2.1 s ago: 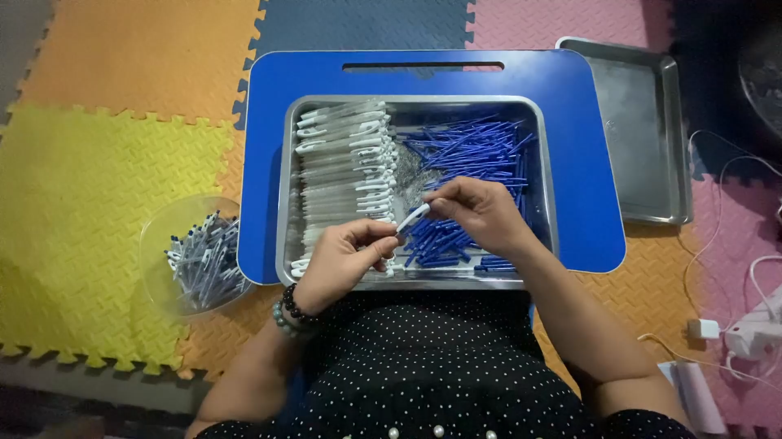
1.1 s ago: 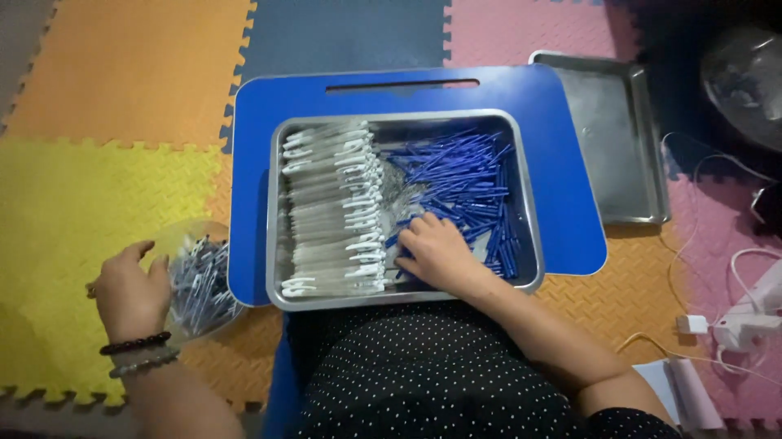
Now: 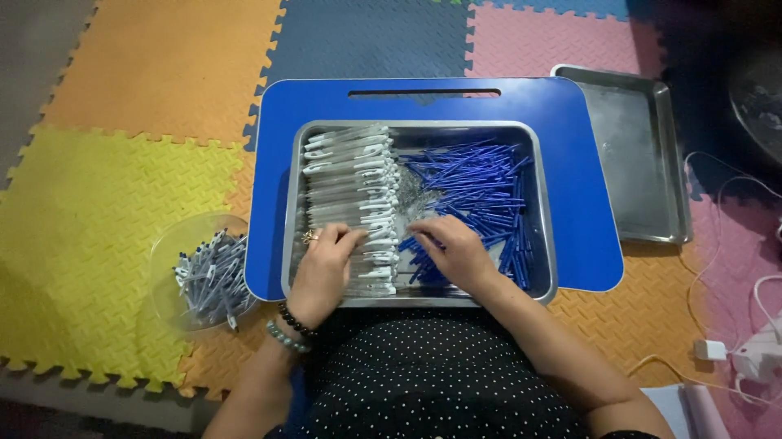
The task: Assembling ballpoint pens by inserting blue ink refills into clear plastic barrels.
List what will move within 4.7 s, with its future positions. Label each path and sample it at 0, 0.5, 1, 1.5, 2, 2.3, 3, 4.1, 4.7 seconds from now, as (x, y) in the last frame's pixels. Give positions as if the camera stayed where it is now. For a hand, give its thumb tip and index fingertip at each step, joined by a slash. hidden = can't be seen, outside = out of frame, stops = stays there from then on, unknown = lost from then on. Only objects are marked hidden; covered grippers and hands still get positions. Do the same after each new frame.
clear pen barrel with white clip: (364, 232) (389, 236) (397, 238) (388, 234) (363, 218) (376, 224) (386, 227) (394, 218) (384, 220)
blue ink refill: hidden hidden hidden hidden hidden (449, 197) (430, 199) (395, 216) hidden
small metal spring: (409, 228) (425, 200) (409, 218) hidden hidden hidden hidden hidden hidden
left hand: (349, 251)/(366, 233) (390, 249)/(394, 224) (393, 251)/(399, 227) (386, 246)/(389, 220) (361, 234)/(367, 215) (368, 241)/(371, 217) (376, 242)/(385, 224) (374, 241)/(384, 225) (373, 239)/(380, 220)
right hand: (417, 236)/(410, 226) (435, 209)/(436, 191) (415, 224)/(417, 212) (430, 209)/(423, 201) (470, 194)/(473, 191) (468, 198)/(468, 191) (463, 188)/(458, 191) (427, 192)/(409, 184) (431, 206)/(429, 199)

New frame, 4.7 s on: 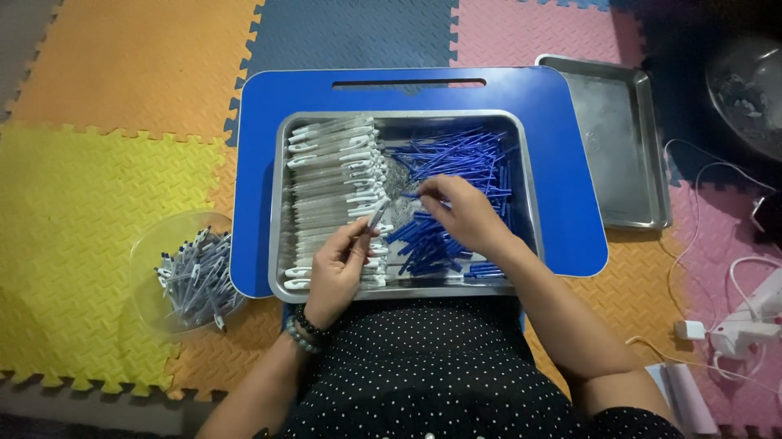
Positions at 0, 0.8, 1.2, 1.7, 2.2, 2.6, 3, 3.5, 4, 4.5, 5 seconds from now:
clear pen barrel with white clip: (376, 217) (390, 222) (394, 229) (391, 230) (398, 236) (398, 235) (395, 229) (395, 231) (398, 236) (395, 235) (173, 233)
blue pen plunger: (413, 196) (417, 201) (428, 200) (503, 160) (427, 202) (431, 203) (419, 213) hidden hidden hidden hidden
left hand: (365, 236)/(372, 216) (374, 244)/(384, 226) (379, 248)/(387, 227) (378, 251)/(386, 230) (383, 255)/(393, 232) (381, 253)/(391, 233) (381, 251)/(386, 235) (380, 249)/(383, 235) (379, 255)/(382, 241) (376, 255)/(381, 241) (165, 253)/(157, 247)
right hand: (424, 203)/(421, 195) (429, 200)/(428, 185) (420, 209)/(418, 195) (483, 174)/(522, 115) (419, 218)/(422, 182) (417, 219)/(425, 182) (427, 199)/(422, 189) (426, 202)/(418, 203) (421, 215)/(416, 216) (419, 215)/(413, 215) (420, 205)/(425, 203)

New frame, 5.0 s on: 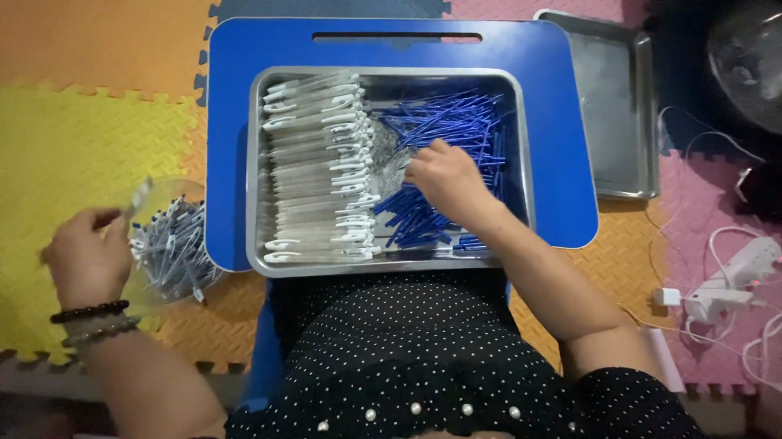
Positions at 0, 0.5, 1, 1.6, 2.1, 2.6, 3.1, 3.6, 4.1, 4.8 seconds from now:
clear pen barrel with white clip: hidden (327, 194) (351, 191) (359, 180) (374, 192) (380, 194) (371, 193) (373, 178) (380, 181) (386, 186)
left hand: (126, 224)/(117, 218) (321, 217)/(327, 198) (322, 210)/(336, 194) (357, 214)/(358, 187) (361, 219)/(368, 194) (367, 224)/(374, 201) (358, 218)/(366, 197) (355, 213)/(365, 185) (359, 216)/(371, 187) (361, 219)/(376, 191)
right hand: (406, 175)/(411, 172) (403, 192)/(410, 181) (403, 189)/(409, 179) (402, 176)/(407, 167) (404, 161)/(410, 147) (404, 165)/(407, 154) (455, 145)/(457, 142) (458, 149)/(461, 145) (454, 141)/(449, 142) (459, 127)/(451, 131)

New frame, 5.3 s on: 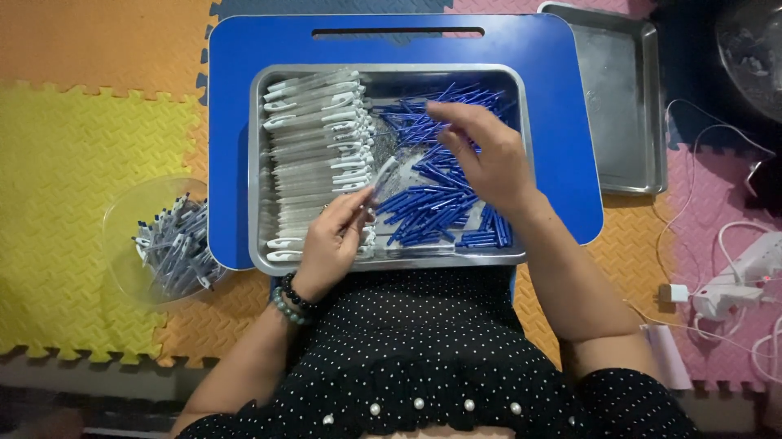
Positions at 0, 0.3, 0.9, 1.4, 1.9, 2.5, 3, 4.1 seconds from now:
clear pen barrel with white clip: (381, 179) (373, 175) (377, 175) (377, 177) (379, 180) (388, 186) (389, 186) (174, 161)
blue pen plunger: hidden hidden (420, 126) (404, 133) (407, 153) (421, 158) (417, 164) hidden
left hand: (364, 212)/(375, 184) (362, 210)/(366, 183) (367, 213)/(372, 186) (365, 214)/(372, 186) (359, 214)/(365, 189) (359, 218)/(365, 198) (360, 218)/(366, 202) (162, 195)/(164, 173)
right hand: (446, 132)/(429, 111) (426, 200)/(431, 197) (429, 129)/(421, 122) (413, 136)/(405, 128) (423, 148)/(416, 146) (436, 145)/(434, 138) (423, 162)/(415, 157) (416, 172)/(415, 170)

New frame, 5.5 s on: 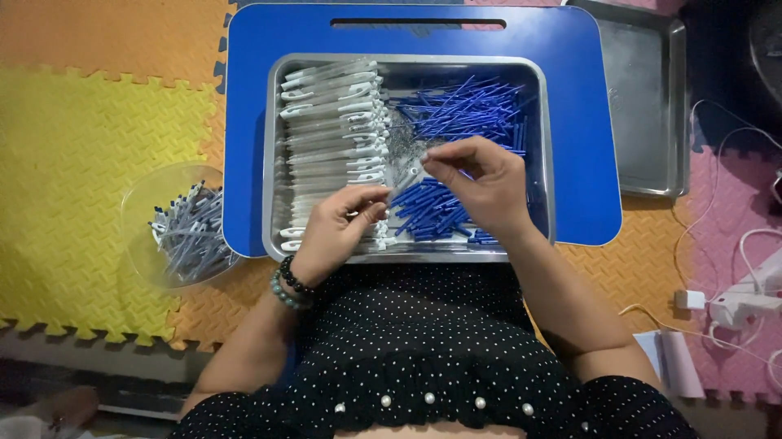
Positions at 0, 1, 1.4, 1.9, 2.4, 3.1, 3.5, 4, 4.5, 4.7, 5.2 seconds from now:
clear pen barrel with white clip: (401, 183) (378, 174) (397, 183) (406, 186) (398, 180) (402, 178) (410, 185) stops
blue ink refill: hidden hidden (447, 160) (430, 172) (394, 185) hidden hidden hidden hidden hidden hidden
blue pen plunger: hidden hidden hidden hidden hidden (441, 158) (453, 147) (451, 150) (435, 166) (437, 172) (443, 166)
left hand: (381, 205)/(390, 190) (376, 198)/(371, 171) (383, 208)/(389, 180) (386, 212)/(396, 188) (385, 207)/(391, 181) (387, 206)/(390, 185) (391, 211)/(400, 191) (392, 211)/(399, 190) (390, 211)/(398, 193) stops
right hand: (427, 167)/(431, 155) (482, 184)/(481, 178) (471, 161)/(462, 155) (469, 149)/(462, 151) (475, 126)/(462, 102) (452, 167)/(451, 156) (461, 153)/(467, 127) (457, 156)/(464, 128) (447, 171)/(441, 165) (449, 172)/(442, 169) (461, 152)/(454, 145)

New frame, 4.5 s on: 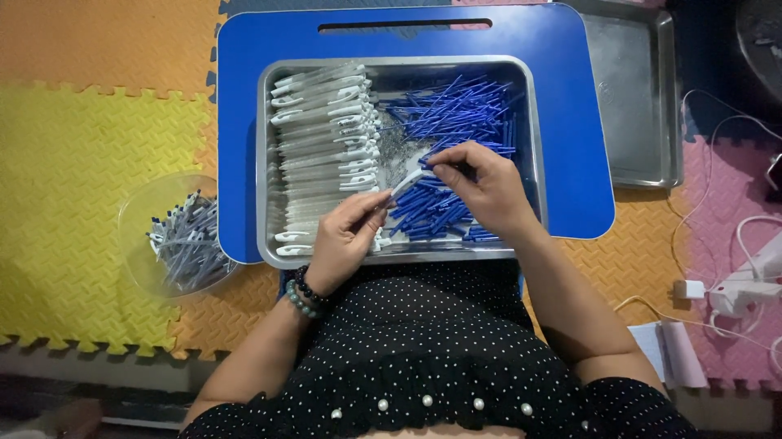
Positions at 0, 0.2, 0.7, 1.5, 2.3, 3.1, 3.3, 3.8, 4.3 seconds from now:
clear pen barrel with white clip: (404, 184) (405, 185) (406, 187) (408, 192) (410, 194) (153, 144) hidden hidden hidden
clear pen barrel with white clip: hidden hidden hidden hidden hidden hidden hidden (346, 218) (359, 178)
blue pen plunger: (426, 165) (429, 171) (434, 165) (434, 176) hidden (160, 111) hidden hidden hidden
left hand: (384, 211)/(391, 192) (386, 214)/(392, 195) (385, 212)/(389, 196) (387, 214)/(390, 201) (389, 218)/(392, 203) (157, 179)/(149, 159) (145, 193)/(125, 180) (353, 230)/(358, 218) (357, 188)/(363, 174)
right hand: (438, 169)/(432, 163) (441, 170)/(434, 167) (451, 150)/(445, 144) (440, 173)/(433, 173) (434, 167)/(445, 198) (426, 173)/(406, 166) (418, 177)/(413, 169) (420, 171)/(427, 165) (422, 162)/(423, 152)

